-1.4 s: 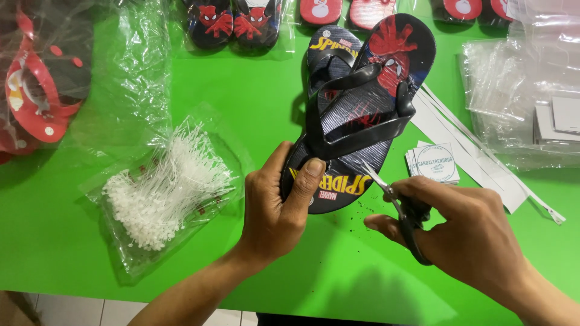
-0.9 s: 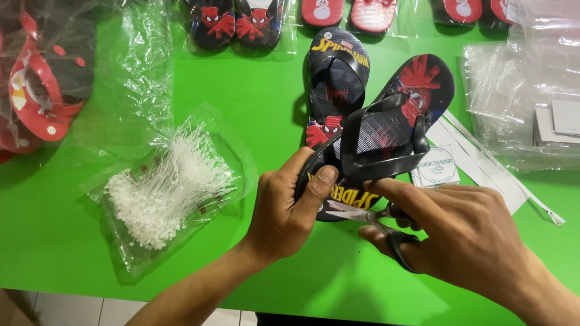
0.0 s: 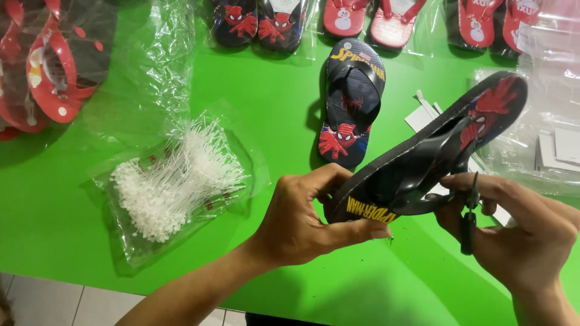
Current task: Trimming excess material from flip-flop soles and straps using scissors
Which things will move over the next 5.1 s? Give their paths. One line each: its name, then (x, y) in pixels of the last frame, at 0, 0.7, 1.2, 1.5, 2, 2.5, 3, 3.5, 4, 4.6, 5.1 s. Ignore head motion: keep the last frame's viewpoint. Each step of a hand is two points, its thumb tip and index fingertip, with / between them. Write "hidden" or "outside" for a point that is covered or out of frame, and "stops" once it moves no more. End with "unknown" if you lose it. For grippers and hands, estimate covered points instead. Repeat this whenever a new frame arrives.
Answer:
black Spider-Man flip-flop: (428, 152) (432, 152) (430, 162) (429, 164) (378, 152) (364, 156) (343, 154) (330, 153) (332, 156) stops
black-handled scissors: (470, 213) (459, 213) (453, 210) (455, 209) (568, 188) (456, 217) (436, 221) (419, 225) (418, 227) (413, 228) (408, 224)
left hand: (386, 232)/(361, 203) (367, 203)/(349, 194) (369, 205)/(363, 179) (374, 210)/(371, 182) (333, 169)/(325, 160) (332, 181)/(284, 96) (352, 179)/(300, 124) (342, 172)/(286, 123) (342, 184)/(277, 117) (341, 181)/(278, 120) (341, 180)/(281, 128)
right hand: (437, 201)/(455, 177) (429, 203)/(448, 185) (424, 200)/(456, 173) (426, 201)/(451, 171) (498, 179)/(572, 144) (414, 207)/(439, 188) (394, 226)/(407, 199) (402, 244)/(407, 206) (401, 238)/(408, 214) (403, 232)/(409, 215) (418, 219)/(412, 215)

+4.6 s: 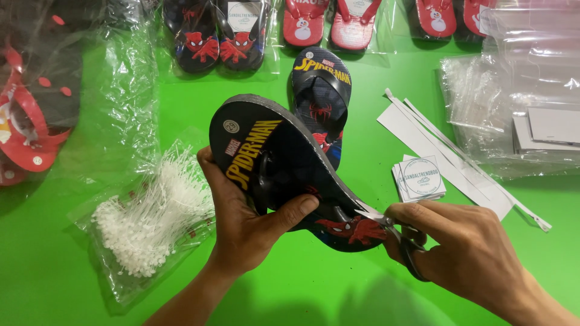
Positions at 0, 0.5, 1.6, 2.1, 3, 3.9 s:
black Spider-Man flip-flop: (295, 174) (297, 177) (303, 180) (305, 181) (311, 188) (317, 202)
black-handled scissors: (395, 232) (391, 228) (388, 223) (388, 221) (386, 221) (394, 234)
left hand: (309, 197)/(238, 146) (311, 196)/(242, 152) (313, 199)/(246, 147) (314, 198)/(256, 154) (320, 200)/(268, 152) (320, 211)/(285, 154)
right hand: (387, 236)/(389, 219) (401, 221)/(393, 218) (409, 220)/(389, 208) (409, 216)/(390, 211) (401, 217)/(384, 209) (375, 245)/(382, 216)

